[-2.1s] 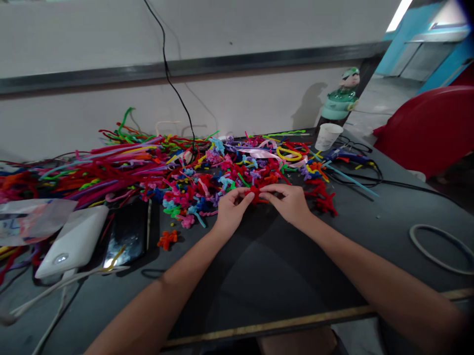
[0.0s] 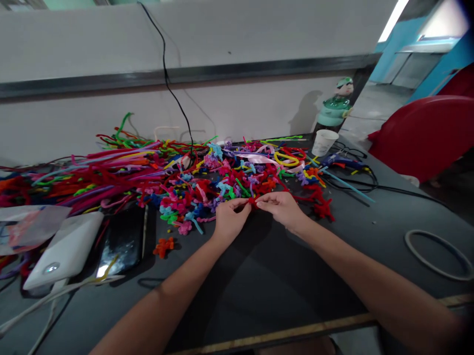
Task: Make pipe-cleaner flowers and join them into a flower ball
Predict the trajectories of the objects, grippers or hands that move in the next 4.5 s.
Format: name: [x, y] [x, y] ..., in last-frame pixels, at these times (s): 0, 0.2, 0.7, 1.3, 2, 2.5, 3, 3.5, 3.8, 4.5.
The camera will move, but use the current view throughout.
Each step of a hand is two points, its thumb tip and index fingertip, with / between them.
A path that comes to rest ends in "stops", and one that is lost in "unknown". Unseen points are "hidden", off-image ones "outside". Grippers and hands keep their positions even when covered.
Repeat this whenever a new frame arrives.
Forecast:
red pipe-cleaner flower: [253, 202] [254, 201] [256, 199] [261, 206] [258, 200] [262, 205] [261, 207] [256, 200] stops
left hand: [251, 204]/[254, 203] [252, 205]/[255, 203] [250, 198]/[255, 196] [257, 206]/[258, 199] [260, 211]/[256, 192] [260, 213]/[264, 199] [251, 210]/[261, 204] [252, 201]/[252, 201] [253, 201]/[254, 204] [254, 201]/[255, 203]
right hand: [257, 203]/[256, 204] [256, 205]/[256, 207] [264, 199]/[257, 193] [259, 211]/[254, 214] [267, 204]/[262, 206] [262, 209]/[262, 216] [264, 201]/[258, 203] [260, 203]/[261, 199] [257, 202]/[261, 206] [258, 201]/[259, 205]

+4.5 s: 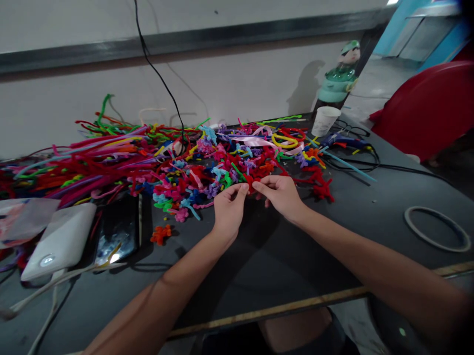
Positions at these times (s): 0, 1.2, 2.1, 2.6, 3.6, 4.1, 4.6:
left hand: [249, 185]/[251, 188] [247, 183]/[248, 190] [251, 188]/[252, 191] [247, 183]/[251, 184] [248, 192]/[250, 176] [248, 185]/[247, 180] [244, 182]/[245, 175]
right hand: [253, 185]/[255, 188] [257, 187]/[253, 194] [259, 192]/[261, 199] [258, 182]/[258, 191] [262, 180]/[253, 178] [261, 184]/[253, 181] [257, 185]/[255, 188]

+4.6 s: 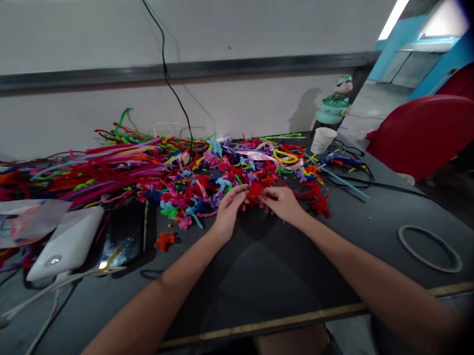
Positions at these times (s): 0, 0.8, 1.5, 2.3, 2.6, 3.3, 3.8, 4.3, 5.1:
red pipe-cleaner flower: [255, 193] [260, 206] [252, 200] [261, 184] [268, 181] [259, 197] [262, 188] [261, 196] [260, 188]
left hand: [248, 194]/[249, 188] [255, 207]/[257, 203] [251, 202]/[251, 200] [246, 196]/[245, 186] [235, 195]/[237, 180] [250, 204]/[253, 193] [250, 203]/[249, 191] [260, 208]/[252, 191] [257, 203]/[256, 200]
right hand: [260, 198]/[257, 200] [261, 206]/[252, 200] [258, 201]/[252, 198] [260, 191]/[258, 193] [266, 187]/[265, 189] [268, 199]/[259, 195] [267, 193]/[262, 188] [265, 199]/[254, 196] [258, 197]/[258, 196]

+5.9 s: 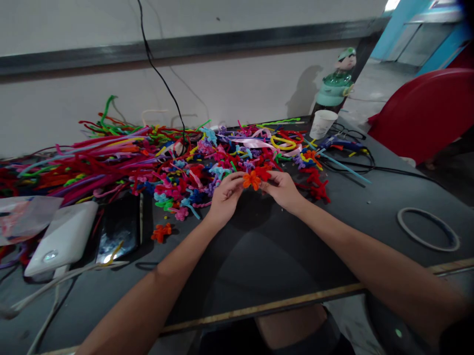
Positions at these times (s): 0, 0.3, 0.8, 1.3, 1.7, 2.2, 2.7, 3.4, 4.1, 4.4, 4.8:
red pipe-cleaner flower: [261, 175] [256, 180] [260, 174] [255, 184] [255, 181] [256, 185] [254, 189] [233, 173] [219, 169] stops
orange pipe-cleaner flower: [252, 180] [249, 188] [240, 185] [239, 181] [243, 185] [250, 188] [250, 195] [226, 177] [212, 174] [215, 172] [216, 173]
left hand: [247, 186]/[251, 183] [249, 190]/[251, 189] [244, 187]/[245, 185] [245, 186]/[245, 184] [247, 188]/[248, 185] [251, 194]/[252, 192] [254, 196]/[251, 194] [238, 178]/[235, 175] [225, 174]/[223, 171] [225, 175]/[227, 174] [225, 175]/[228, 174]
right hand: [254, 185]/[252, 183] [253, 190]/[249, 190] [256, 182]/[254, 182] [253, 187]/[252, 188] [257, 185]/[255, 184] [259, 187]/[260, 179] [264, 180]/[270, 157] [252, 186]/[248, 182] [241, 167]/[230, 167] [250, 162]/[244, 161] [257, 160]/[254, 161]

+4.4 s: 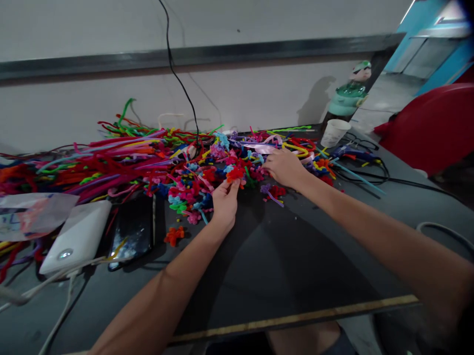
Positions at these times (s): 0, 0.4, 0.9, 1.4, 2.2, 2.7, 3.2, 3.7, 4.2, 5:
red pipe-cleaner flower: [237, 173] [238, 173] [253, 178] [243, 178] [242, 175] [243, 175] [235, 173] [229, 174] [239, 175] [249, 178]
orange pipe-cleaner flower: [232, 177] [233, 177] [246, 182] [237, 181] [236, 178] [237, 178] [228, 177] [223, 178] [233, 178] [241, 182]
pink pipe-cleaner flower: hidden [268, 170] [261, 197] [282, 255] stops
red pipe-cleaner flower: hidden hidden hidden hidden hidden hidden hidden hidden [266, 170] [256, 193]
left hand: [241, 179]/[242, 178] [241, 180]/[243, 179] [255, 187]/[254, 186] [246, 182]/[248, 182] [243, 180]/[244, 184] [244, 181]/[245, 181] [236, 180]/[237, 179] [231, 178]/[233, 176] [240, 181]/[241, 179] [252, 186]/[250, 184]
right hand: [264, 168]/[258, 166] [272, 166]/[268, 167] [260, 189]/[257, 185] [266, 192]/[262, 190] [278, 175]/[278, 177] [271, 176]/[264, 174] [290, 176]/[275, 166] [251, 164]/[241, 163] [266, 171]/[266, 171] [261, 198]/[259, 196]

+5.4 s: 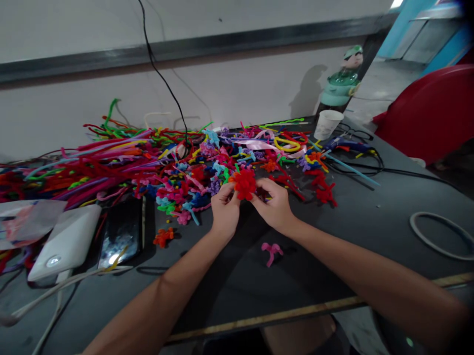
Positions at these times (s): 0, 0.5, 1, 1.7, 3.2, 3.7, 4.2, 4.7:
red pipe-cleaner flower: [244, 178] [250, 179] [253, 184] [238, 175] [245, 179] [255, 189] [260, 195] [257, 195]
orange pipe-cleaner flower: [236, 181] [241, 179] [244, 183] [231, 178] [246, 189] [245, 187] [250, 192] [248, 188]
pink pipe-cleaner flower: [272, 252] [272, 252] [272, 252] [273, 252] [257, 182] [258, 180] stops
red pipe-cleaner flower: [246, 187] [250, 185] [252, 190] [237, 179] [241, 183] [255, 195] [260, 200] [257, 199]
left hand: [243, 187]/[244, 185] [246, 189]/[248, 184] [246, 191]/[250, 191] [237, 182]/[236, 179] [248, 188]/[249, 188] [247, 194]/[254, 197] [246, 200]/[255, 199] [241, 197]/[248, 190]
right hand: [248, 193]/[249, 193] [251, 189]/[257, 182] [257, 191]/[264, 182] [277, 256]/[269, 244] [262, 186]/[267, 160] [258, 182]/[266, 162] [259, 185]/[257, 183] [268, 183]/[257, 179]

